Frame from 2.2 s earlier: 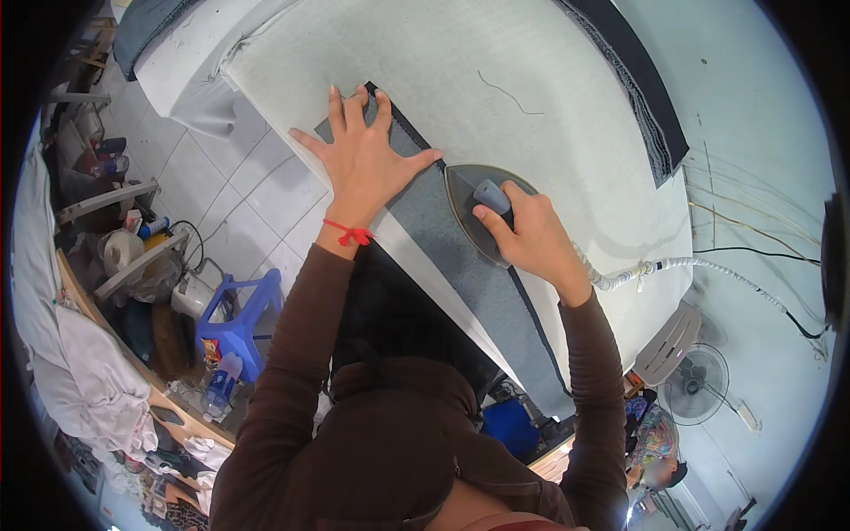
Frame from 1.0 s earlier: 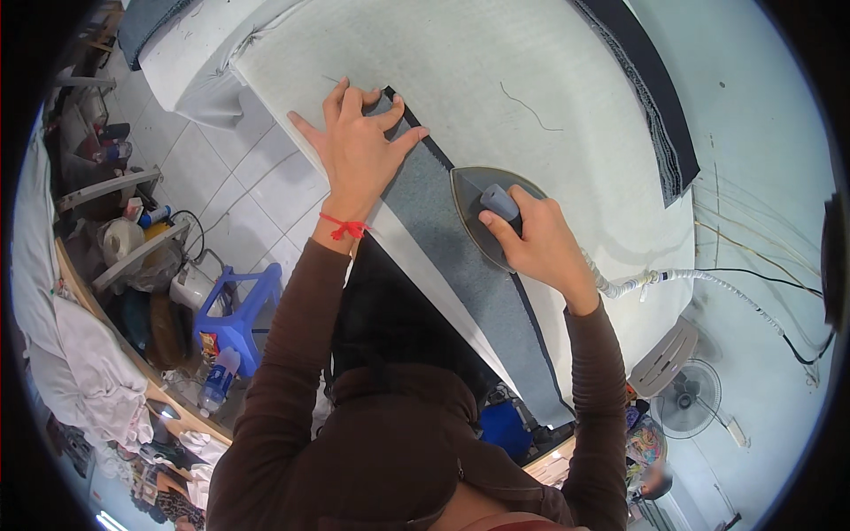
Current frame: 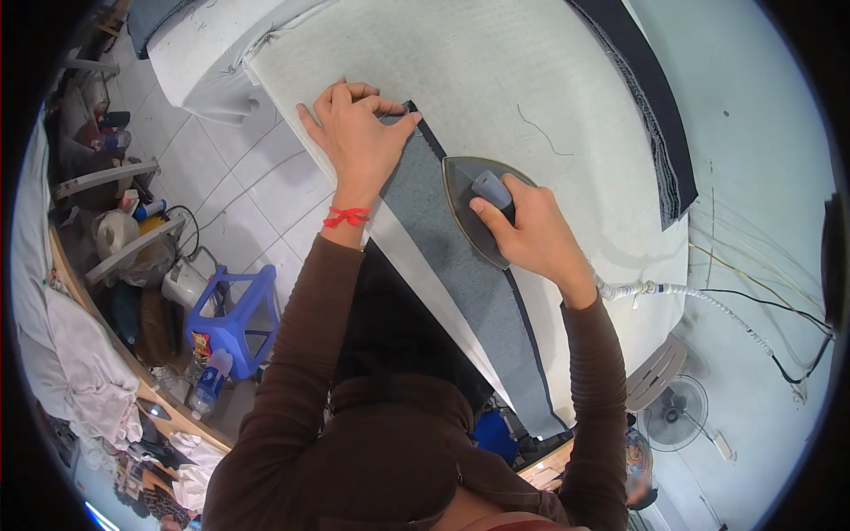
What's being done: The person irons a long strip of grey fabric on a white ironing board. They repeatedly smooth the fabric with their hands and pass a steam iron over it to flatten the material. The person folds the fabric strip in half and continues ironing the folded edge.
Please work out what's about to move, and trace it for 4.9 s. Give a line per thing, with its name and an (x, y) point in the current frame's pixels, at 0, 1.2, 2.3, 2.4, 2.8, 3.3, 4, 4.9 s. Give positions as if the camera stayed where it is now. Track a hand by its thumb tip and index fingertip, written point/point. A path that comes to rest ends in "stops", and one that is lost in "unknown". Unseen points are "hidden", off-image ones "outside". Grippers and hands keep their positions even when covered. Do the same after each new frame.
steam iron: (485, 204) (468, 175) (430, 144) (439, 160) (520, 299) (498, 252) (475, 198) (625, 274)
grey fabric strip with dark folded edge: (470, 268) (465, 261) (463, 271) (463, 271) (463, 271) (463, 271) (463, 271) (482, 320)
left hand: (413, 119)/(398, 115) (397, 117)/(390, 112) (351, 89)/(345, 79) (370, 89)/(354, 76) (386, 92)/(359, 69) (344, 92)/(338, 72) (353, 82)/(350, 71) (354, 55)/(342, 49)
right hand: (473, 202)/(504, 211) (455, 168)/(492, 183) (408, 112)/(440, 126) (424, 135)/(452, 147) (513, 302)/(532, 300) (490, 255)/(514, 259) (470, 185)/(486, 187) (513, 437)/(506, 431)

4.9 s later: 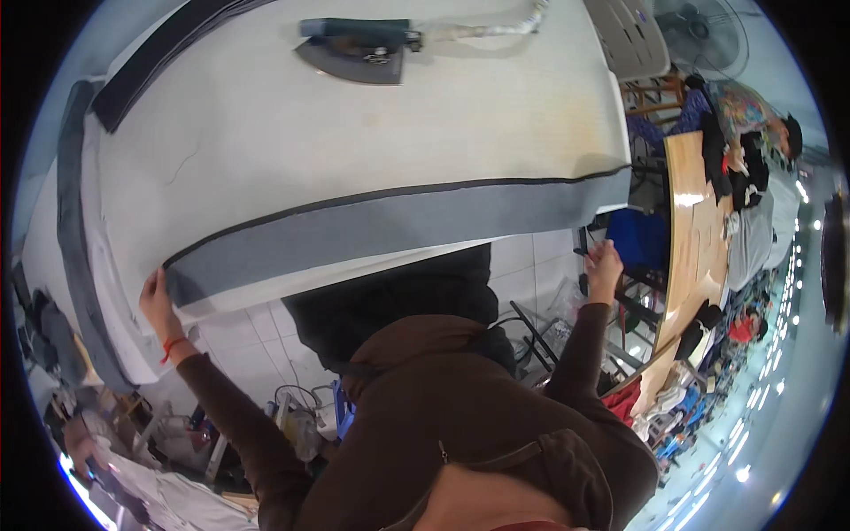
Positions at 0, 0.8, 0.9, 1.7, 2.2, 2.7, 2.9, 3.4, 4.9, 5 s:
grey fabric strip with dark folded edge: (392, 220) (403, 224) (404, 224) (334, 245) (333, 232) (337, 249) (314, 264) (325, 243) outside outside
left hand: (157, 264)/(158, 265) (82, 318)/(81, 323) (81, 321)/(81, 330) (104, 336)/(102, 333) (92, 340)/(93, 338) (179, 296)/(178, 273) (262, 281)/(255, 247) (340, 287)/(318, 257) (189, 217)/(185, 210) (136, 200)/(130, 188)
right hand: (618, 233)/(608, 235) (622, 200)/(624, 203) (622, 198)/(626, 200) (614, 169)/(613, 171) (685, 149)/(683, 148) (579, 134)/(580, 127) (349, 243)/(350, 233) (348, 272)/(339, 254) unknown

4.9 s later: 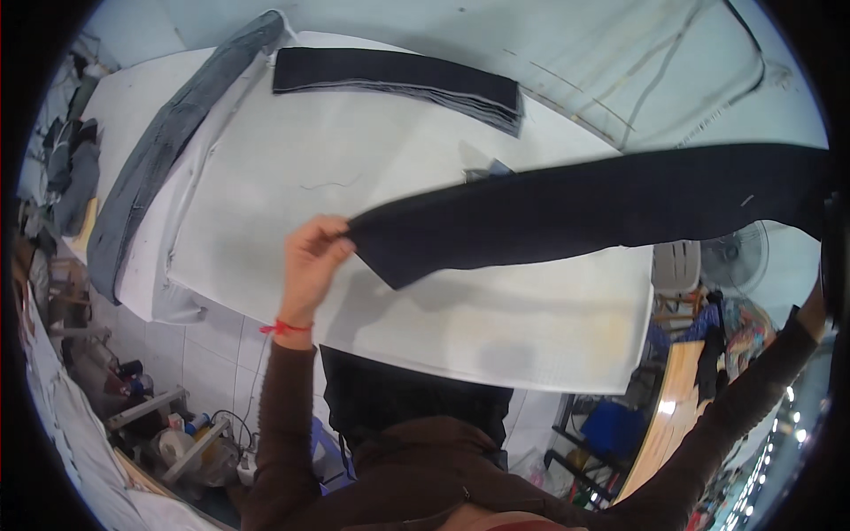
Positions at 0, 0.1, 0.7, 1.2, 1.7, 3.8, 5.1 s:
grey fabric strip with dark folded edge: (584, 206) (541, 126) (395, 75) (406, 68) stops
left hand: (346, 241)/(344, 232) (300, 180)/(299, 165) (279, 57)/(274, 56) (270, 170)/(275, 157) (310, 386)/(352, 367) unknown

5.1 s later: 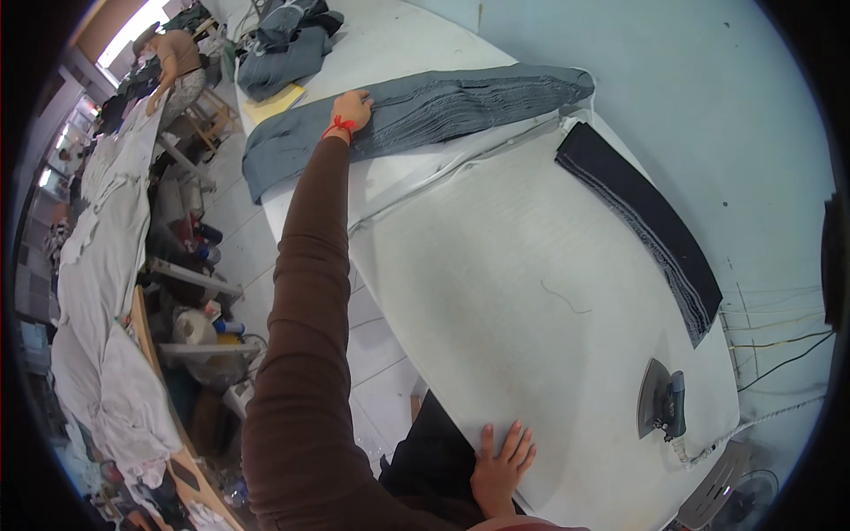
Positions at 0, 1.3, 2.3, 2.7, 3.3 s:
plain grey fabric strip: (385, 98) (394, 183) (518, 482) (595, 504) (517, 488)
left hand: (372, 98)/(367, 94) (402, 188)/(403, 183) outside (515, 530)/outside (443, 441)/(443, 425)
right hand: (479, 453)/(489, 426) (487, 448)/(504, 415) (568, 493)/(543, 469) (634, 523)/(664, 503) outside

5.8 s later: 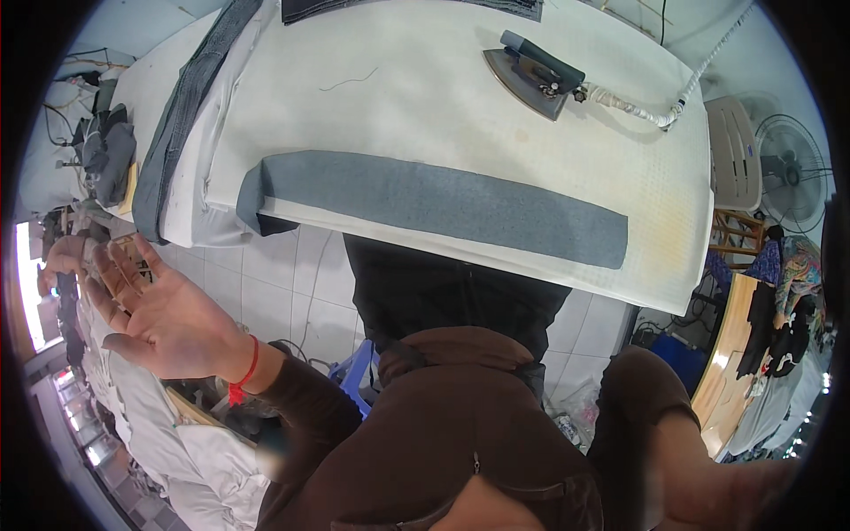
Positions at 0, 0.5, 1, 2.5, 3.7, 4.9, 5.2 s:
plain grey fabric strip: (432, 199) (432, 199) (432, 199) (432, 199) (407, 201) (416, 230) (402, 225)
left hand: (98, 342)/(90, 270) (115, 291)/(118, 218) (415, 177)/(415, 157) (376, 165)/(360, 142) (205, 192)/(203, 196) (259, 279)/(244, 265) (219, 227)/(202, 225)

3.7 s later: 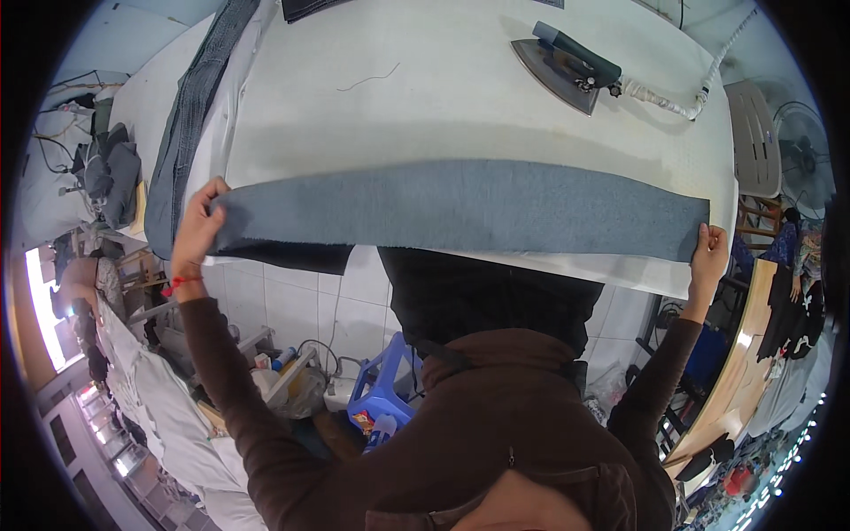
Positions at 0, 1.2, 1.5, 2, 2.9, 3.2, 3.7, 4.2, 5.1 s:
plain grey fabric strip: (458, 207) (457, 229) (445, 225) (460, 189) (512, 196) (514, 193) (501, 209) stops
left hand: (228, 203)/(226, 206) (291, 285)/(274, 271) (244, 236)/(225, 234) (260, 166)/(250, 162) (530, 201)/(518, 159) (527, 201)/(515, 158) (521, 219)/(508, 174) (533, 207)/(518, 163) (534, 196)/(521, 160)
right hand: (704, 223)/(704, 231) (670, 219)/(668, 224) (669, 217)/(667, 223) (668, 219)/(666, 224) (556, 215)/(577, 183) (646, 226)/(664, 205) (652, 240)/(665, 218) (657, 231)/(668, 209) (662, 221)/(675, 203)

